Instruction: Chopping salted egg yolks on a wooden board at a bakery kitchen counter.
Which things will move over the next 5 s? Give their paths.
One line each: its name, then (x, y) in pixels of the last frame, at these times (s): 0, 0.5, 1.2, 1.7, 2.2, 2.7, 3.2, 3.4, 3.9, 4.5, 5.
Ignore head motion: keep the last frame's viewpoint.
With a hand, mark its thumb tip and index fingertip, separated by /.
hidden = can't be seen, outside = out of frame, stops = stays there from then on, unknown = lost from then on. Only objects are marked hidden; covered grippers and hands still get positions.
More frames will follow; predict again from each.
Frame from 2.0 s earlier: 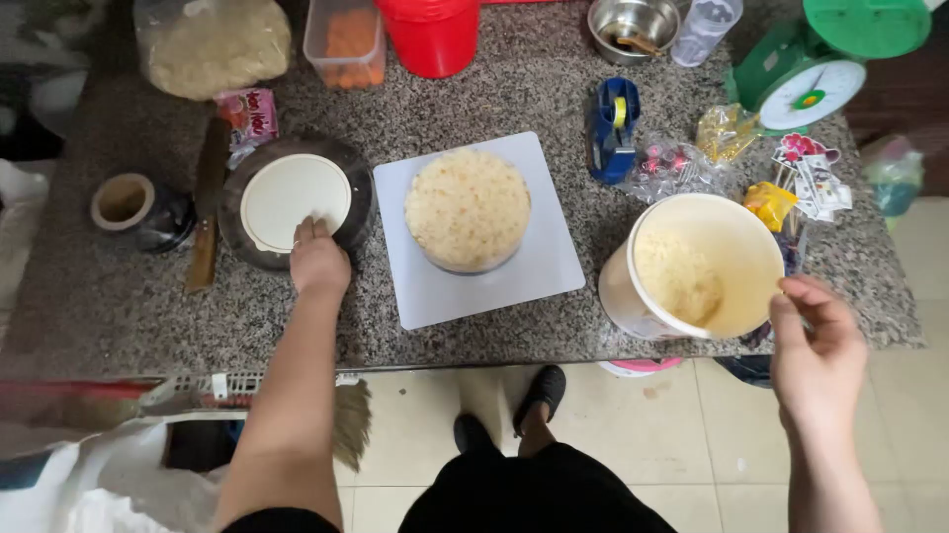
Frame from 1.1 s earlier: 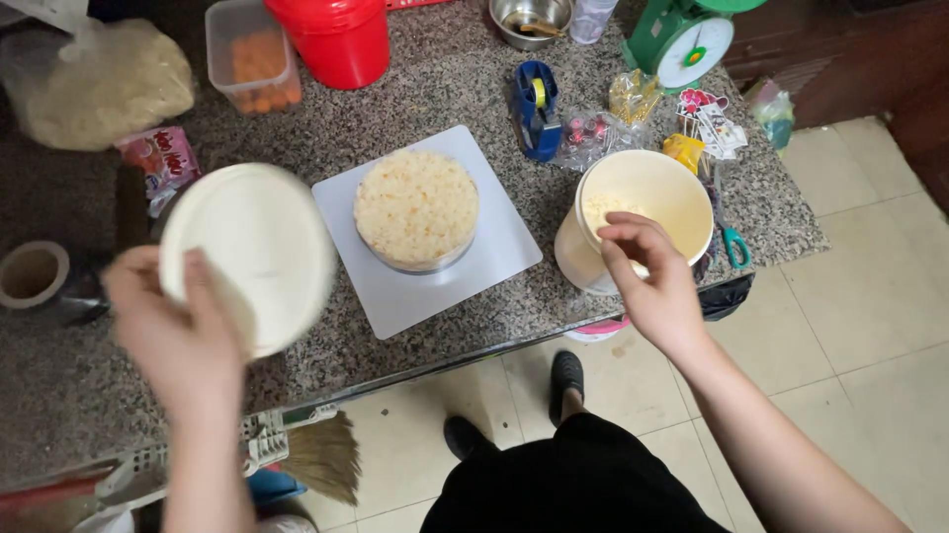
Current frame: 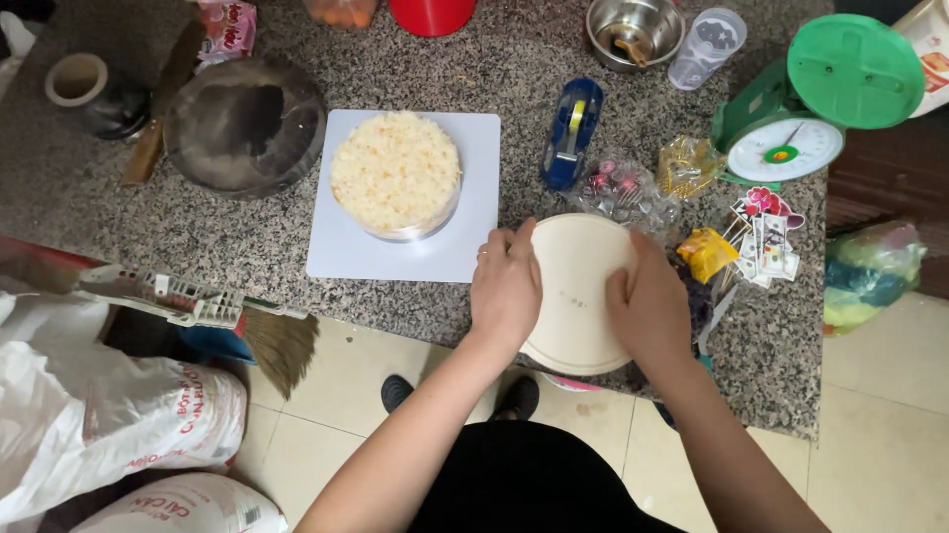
round white plastic lid: (578, 293) (578, 292) (564, 291) (574, 293) (555, 283) (408, 274) outside outside outside hidden hidden
white plastic tub: (578, 303) (582, 307) (574, 299) (568, 303) (559, 291) (500, 297) outside outside outside outside outside
round cake on a square white board: (399, 184) (399, 184) (399, 184) (399, 184) (399, 184) (399, 184) (399, 184) (399, 184) (399, 184) (399, 184) (421, 181)
round dark wooden chopping board: (245, 126) (245, 126) (245, 126) (245, 126) (245, 126) (245, 126) (245, 126) (245, 126) (242, 107) (258, 108) (233, 131)
left hand: (528, 253)/(531, 225) (537, 256)/(542, 228) (513, 243)/(523, 235) (517, 246)/(515, 253) (521, 210)/(515, 226) (448, 246)/(461, 245) (275, 160)/(286, 144) (248, 153)/(257, 134) (276, 174)/(274, 122) (316, 133)/(340, 81) (299, 150)/(287, 97)
right hand: (625, 269)/(635, 231) (637, 250)/(619, 228) (660, 248)/(651, 252) (671, 249)/(661, 262) (652, 242)/(652, 260) (644, 279)/(642, 275) outside outside outside (430, 324)/(465, 328) (366, 275)/(434, 298)

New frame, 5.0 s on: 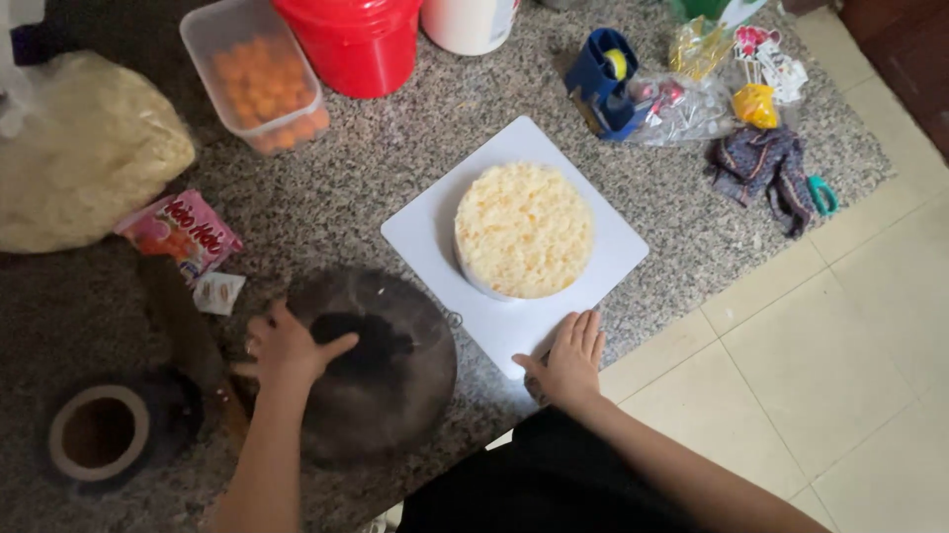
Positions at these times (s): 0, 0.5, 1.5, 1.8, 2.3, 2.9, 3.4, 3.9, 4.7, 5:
round cake on a square white board: (520, 237) (489, 241) (492, 218) (488, 232) (468, 224) (479, 228) (490, 230) (493, 237) (513, 232) (513, 232)
round dark wooden chopping board: (357, 366) (334, 414) (334, 414) (334, 414) (334, 414) (334, 414) (334, 414) (334, 414) (339, 417) (354, 412)
left hand: (356, 323)/(266, 291) (381, 279)/(357, 253) (429, 314)/(414, 322) (466, 343)/(438, 348) (396, 294)/(384, 283) (360, 256)/(336, 233) (389, 308)/(372, 306) (427, 351)/(417, 349) (274, 366)/(252, 351) (279, 364)/(264, 352)
right hand: (510, 358)/(573, 317) (536, 348)/(571, 280) (589, 269)/(565, 190) (599, 245)/(548, 177) (572, 242)/(582, 220) (556, 279)/(586, 263) (570, 217)/(585, 201) (566, 187)/(566, 171) (409, 368)/(385, 326) (331, 220)/(339, 248)

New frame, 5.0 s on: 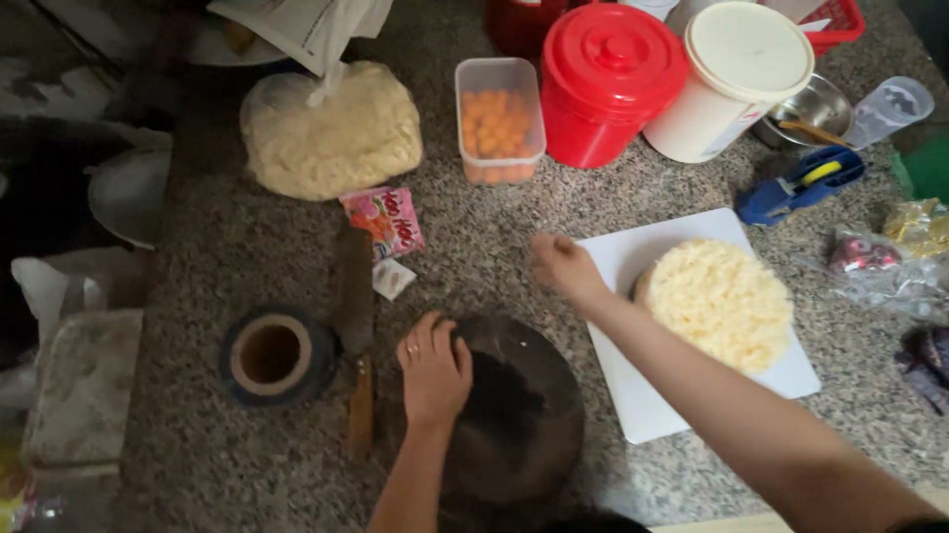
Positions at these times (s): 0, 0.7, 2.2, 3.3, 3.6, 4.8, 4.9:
clear plastic box of salted egg yolks: (498, 121) (484, 148) (519, 416) (510, 437) (521, 418) (524, 259) (524, 259)
clear rectangular plastic lid: (498, 111) (483, 139) (520, 418) (514, 438) (615, 270) (887, 426) (887, 426)
large knife with a wooden handle: (357, 335) (357, 335) (357, 335) (357, 335) (357, 335) (357, 335) (370, 352)
left hand: (460, 340)/(453, 325) (454, 341)/(442, 326) (530, 497)/(421, 424) (535, 506)/(445, 424) (540, 493)/(463, 418) (419, 370)/(404, 341) (407, 411)/(381, 380)
right hand: (551, 237)/(549, 263) (514, 198)/(515, 193) (492, 520)/(484, 446) (508, 471)/(461, 447) (708, 212)/(676, 177) (734, 435)/(758, 451) (635, 427)/(635, 426)

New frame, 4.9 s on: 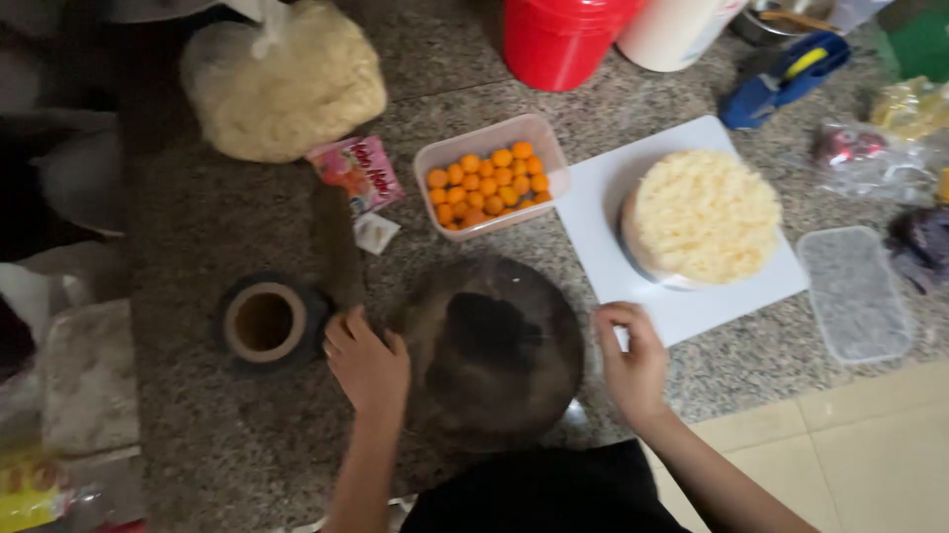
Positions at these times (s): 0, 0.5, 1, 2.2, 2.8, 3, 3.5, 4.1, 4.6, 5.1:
large knife with a wooden handle: (341, 284) (359, 309) (439, 262) (288, 341) (351, 287) (413, 266) (418, 341) (387, 304) (614, 270) (576, 298)
left hand: (386, 336)/(356, 310) (377, 359)/(346, 345) (465, 386)/(453, 344) (340, 452)/(323, 412) (425, 398)/(387, 359) (479, 385)/(423, 349) (431, 441)/(386, 411) (433, 397)/(384, 362) (562, 364)/(552, 322) (465, 378)/(460, 351)
right hand: (597, 319)/(597, 317) (491, 345)/(477, 363) (434, 364)/(464, 281) (339, 400)/(352, 388) (411, 320)/(400, 313) (402, 329)/(412, 344) (355, 262)/(357, 280) (338, 366)/(374, 334) (589, 304)/(590, 309) (566, 313)/(565, 323)

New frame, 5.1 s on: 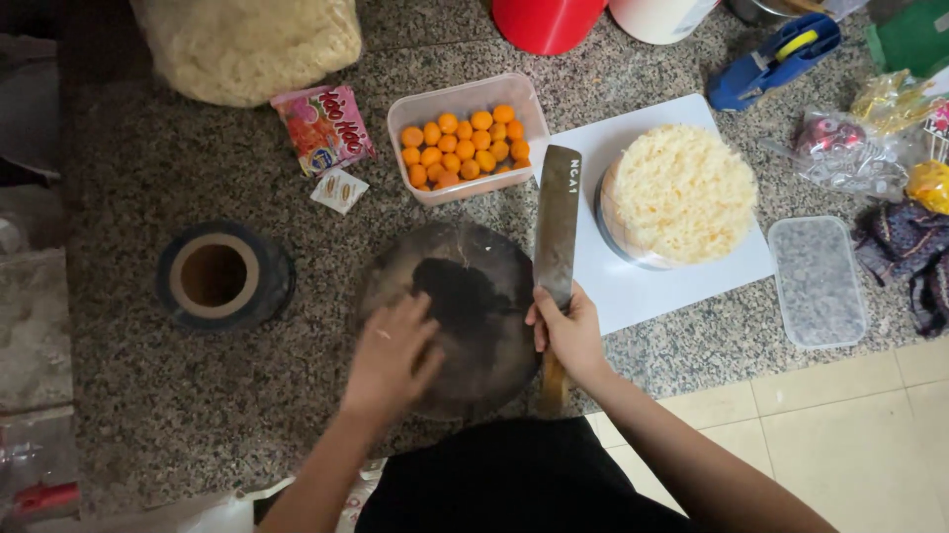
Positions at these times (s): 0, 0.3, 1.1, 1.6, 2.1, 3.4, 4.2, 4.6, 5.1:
large knife with a wooden handle: (555, 274) (548, 270) (539, 268) (549, 269) (545, 266) (548, 259) (515, 269) (484, 321) (493, 331)
orange salted egg yolk: hidden hidden hidden hidden hidden (507, 115) (456, 312) hidden hidden
left hand: (439, 350)/(434, 323) (444, 352)/(442, 315) (445, 348)/(441, 311) (440, 314)/(443, 293) (488, 131)/(491, 122) (507, 132)/(495, 114) (457, 329)/(451, 299) (411, 300)/(404, 291) (506, 251)/(483, 220)
right hand: (543, 287)/(542, 298) (539, 283)/(536, 301) (531, 283)/(535, 293) (534, 272)/(538, 301) (536, 271)/(538, 283) (537, 265)/(538, 279) (515, 289)/(506, 299) (498, 362)/(490, 315) (492, 368)/(487, 330)

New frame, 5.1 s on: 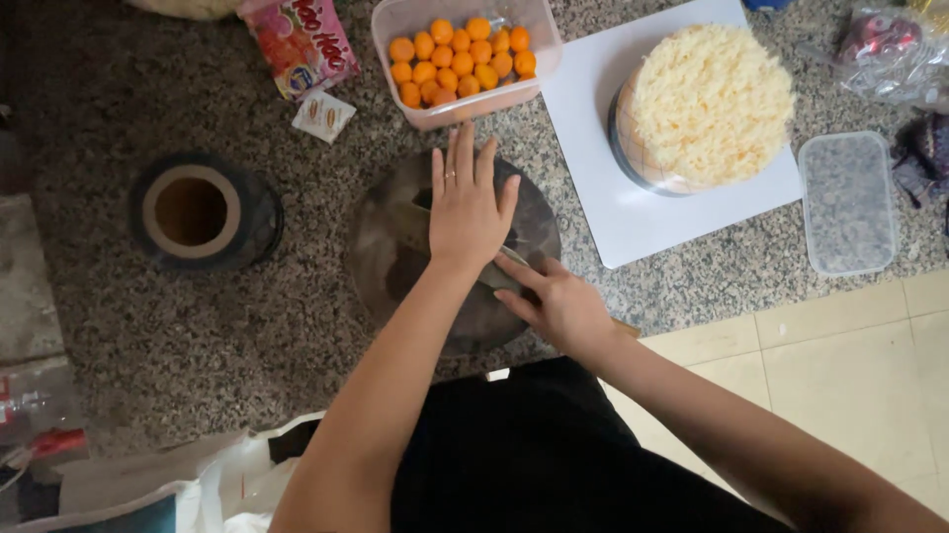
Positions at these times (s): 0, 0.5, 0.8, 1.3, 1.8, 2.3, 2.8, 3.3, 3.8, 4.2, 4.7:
large knife with a wooden handle: (504, 262) (504, 263) (500, 260) (504, 263) (505, 263) (504, 266) (499, 261) (516, 254) (534, 251) (529, 240) (511, 265)
left hand: (517, 174)/(490, 140) (509, 172)/(485, 143) (508, 171)/(487, 144) (503, 176)/(483, 147) (498, 177)/(480, 153) (496, 182)/(480, 155) (498, 171)/(483, 157) (439, 189)/(445, 174) (494, 278)/(463, 229) (486, 262)/(473, 241) (484, 262)/(474, 260)
right hand: (504, 300)/(497, 262) (505, 292)/(499, 258) (506, 293)/(499, 258) (506, 295)/(496, 261) (508, 298)/(498, 264) (504, 299)/(490, 264) (494, 293)/(490, 260) (519, 281)/(514, 246) (547, 275)/(531, 249) (544, 276)/(545, 254) (539, 296)/(511, 255)

